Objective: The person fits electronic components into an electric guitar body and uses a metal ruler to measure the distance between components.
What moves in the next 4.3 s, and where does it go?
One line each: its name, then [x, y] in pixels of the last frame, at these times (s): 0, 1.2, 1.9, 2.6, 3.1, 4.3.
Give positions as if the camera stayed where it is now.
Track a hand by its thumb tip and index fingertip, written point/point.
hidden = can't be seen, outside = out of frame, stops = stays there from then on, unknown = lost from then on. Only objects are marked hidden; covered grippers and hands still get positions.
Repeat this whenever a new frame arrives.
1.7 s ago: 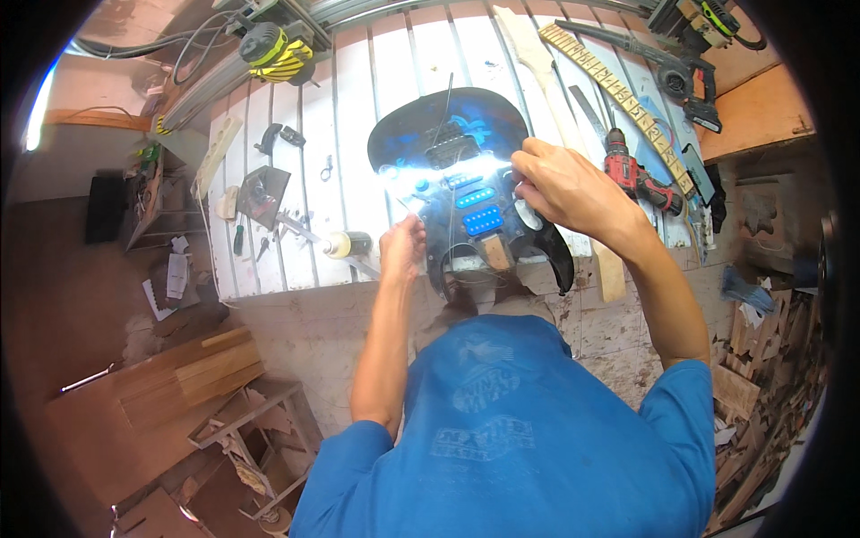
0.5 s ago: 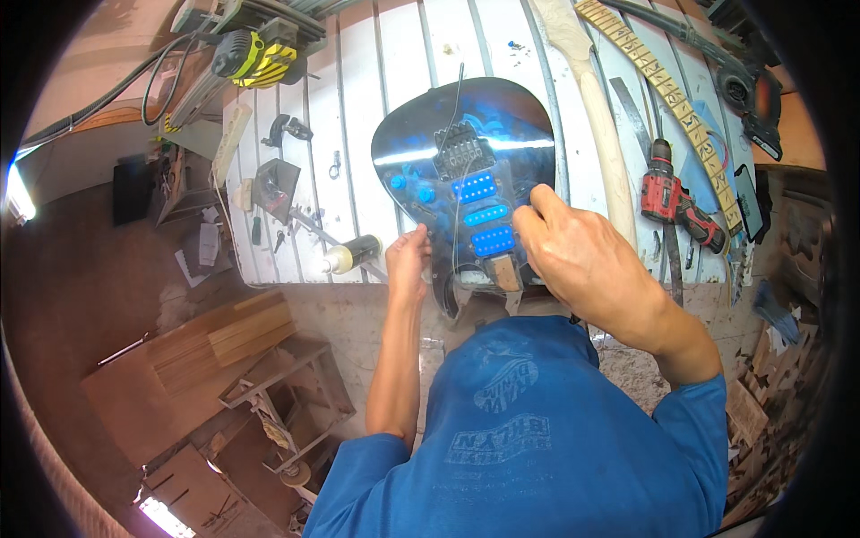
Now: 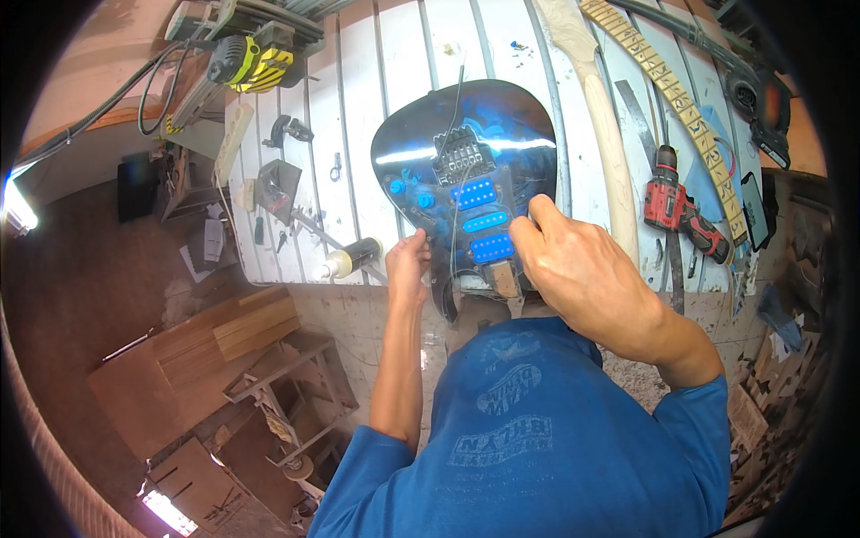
red-handled screwdriver: hidden hidden hidden [524, 249] [606, 204] [586, 240]
left hand: [420, 228]/[421, 239] [421, 215]/[425, 221] [423, 216]/[426, 219] [419, 181]/[406, 171] [407, 180]/[408, 173] [394, 163]/[399, 166]
right hand: [548, 257]/[545, 243] [525, 248]/[532, 243] [525, 244]/[530, 236] [534, 246]/[544, 233] [615, 223]/[621, 222] [413, 172]/[423, 156]

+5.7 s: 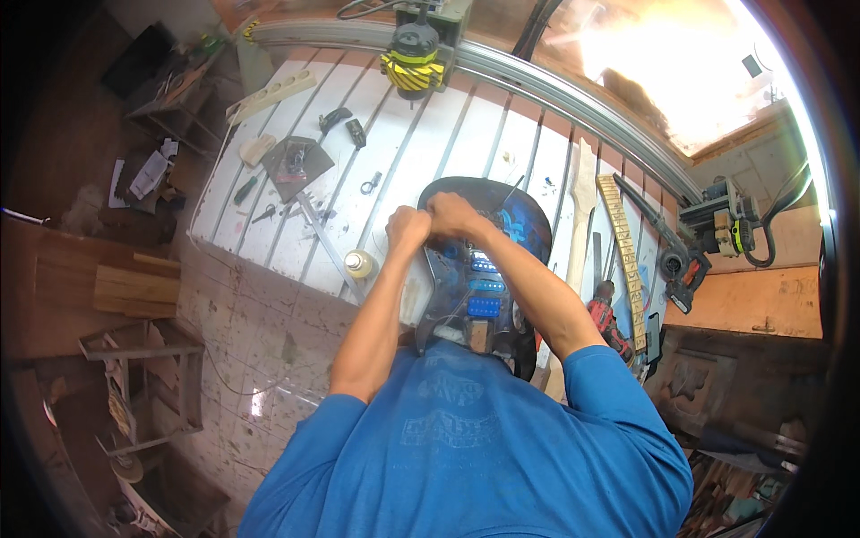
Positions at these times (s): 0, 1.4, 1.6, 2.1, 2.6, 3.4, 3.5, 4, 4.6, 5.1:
long steel ruler: [597, 282] [584, 334] [598, 320] [586, 344] [512, 317] [514, 309] [514, 309] [514, 318] [520, 323] [531, 323]
left hand: [419, 214]/[413, 222] [430, 224]/[409, 214] [429, 223]/[410, 211] [426, 228]/[416, 218] [429, 255]/[431, 243] [446, 262]/[444, 241] [446, 261]/[444, 241] [446, 258]/[446, 241] stops
right hand: [427, 227]/[435, 223] [579, 382]/[591, 375] [587, 384]/[594, 377] [591, 425]/[591, 441] [578, 387]/[588, 404] [576, 366]/[589, 378] [562, 355]/[572, 364] [486, 301]/[488, 305] [484, 293]/[489, 295] [489, 284]/[496, 292]

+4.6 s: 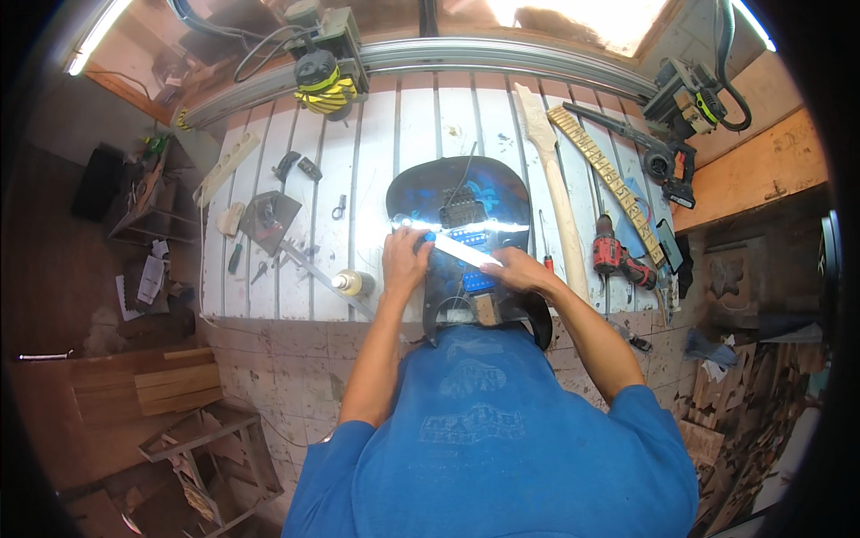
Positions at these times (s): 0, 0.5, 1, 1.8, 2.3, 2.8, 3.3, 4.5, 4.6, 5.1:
long steel ruler: [527, 282] [537, 278] [533, 280] [571, 294] [580, 330] [543, 277] [537, 258] [526, 259] [526, 258] [537, 270]
blue control knob: [429, 237] [428, 237] [428, 236] [463, 154] [489, 130] stops
left hand: [431, 245]/[426, 233] [428, 243]/[425, 234] [428, 242]/[425, 235] [459, 164]/[453, 157] [483, 134]/[479, 128] [390, 190]/[388, 192] [405, 229]/[403, 219] stops
right hand: [481, 267]/[489, 267] [481, 257]/[493, 262] [480, 258]/[498, 275] [538, 261]/[543, 289] [574, 298]/[565, 324] [491, 247]/[507, 261] [461, 235]/[478, 242] [451, 235]/[477, 254] [451, 236]/[477, 253] [449, 252]/[470, 248]

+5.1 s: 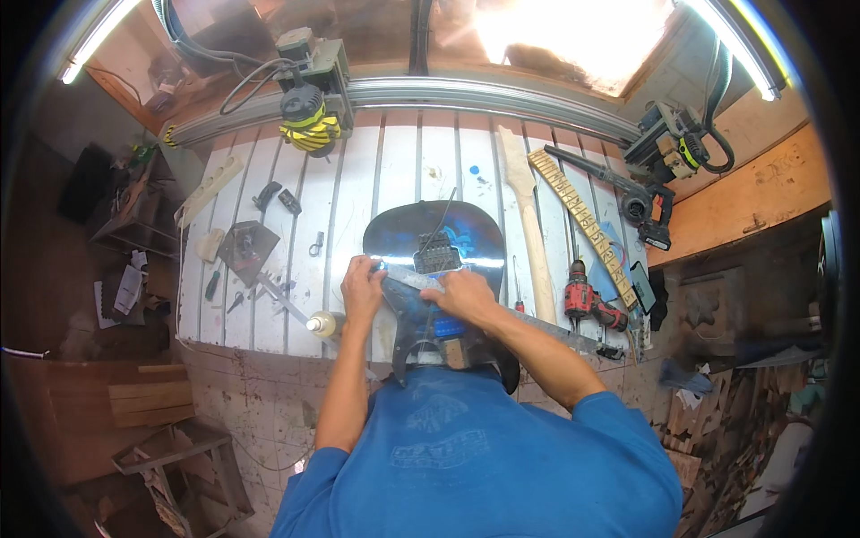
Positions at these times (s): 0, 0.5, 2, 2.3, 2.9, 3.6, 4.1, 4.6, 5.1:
long steel ruler: [508, 315] [496, 304] [499, 311] [508, 312] [512, 305] [513, 285] [515, 293] [504, 305] [535, 317]
blue control knob: [378, 266] [378, 266] [378, 266] [378, 266] [378, 266] [381, 264] [382, 264] [381, 263] [408, 215]
left hand: [383, 273]/[379, 261] [383, 269]/[380, 261] [381, 269]/[377, 260] [380, 271]/[377, 265] [377, 268]/[376, 256] [380, 269]/[382, 256] [381, 268]/[382, 256] [383, 267]/[382, 258] [408, 219]/[403, 211]
right hand: [422, 295]/[443, 291] [426, 276]/[448, 297] [421, 290]/[442, 304] [418, 295]/[446, 293] [423, 288]/[451, 287] [429, 281]/[449, 278] [425, 280]/[452, 285] [422, 286]/[446, 288] [491, 276]/[502, 290]

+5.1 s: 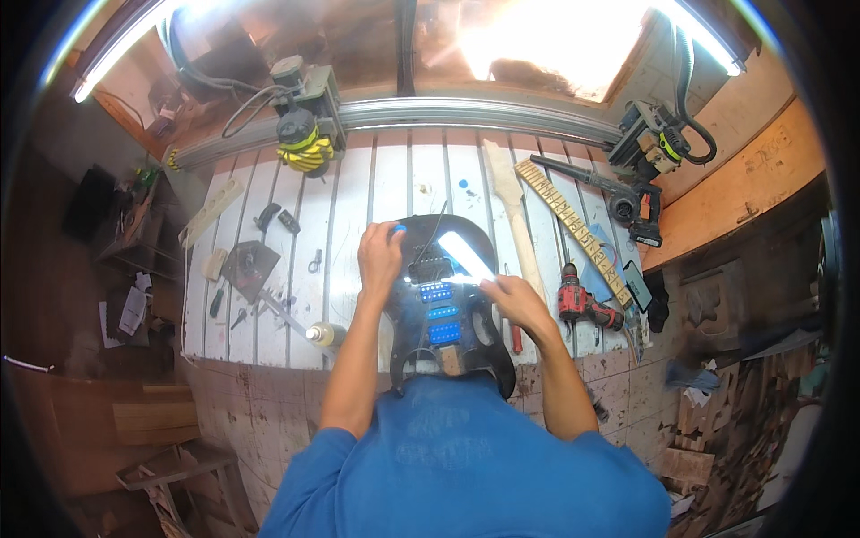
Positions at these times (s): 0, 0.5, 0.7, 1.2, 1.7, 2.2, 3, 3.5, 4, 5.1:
long steel ruler: [527, 320] [563, 306] [562, 299] [548, 276] stops
blue control knob: [399, 229] [451, 193] [460, 193] stops
left hand: [401, 233]/[396, 226] [442, 197]/[439, 192] [450, 200]/[448, 192] [400, 227]/[398, 221] [398, 297]/[393, 289] [387, 289]/[381, 289] [397, 286]/[388, 290] [400, 313]/[379, 313] [409, 311]/[387, 311] [411, 309]/[388, 309]
right hand: [482, 283]/[495, 297] [556, 293]/[553, 309] [554, 277]/[551, 290] [537, 240]/[544, 252] [536, 245]/[547, 244] [529, 305]/[536, 311] [520, 305]/[527, 312] [387, 278]/[393, 268] stops

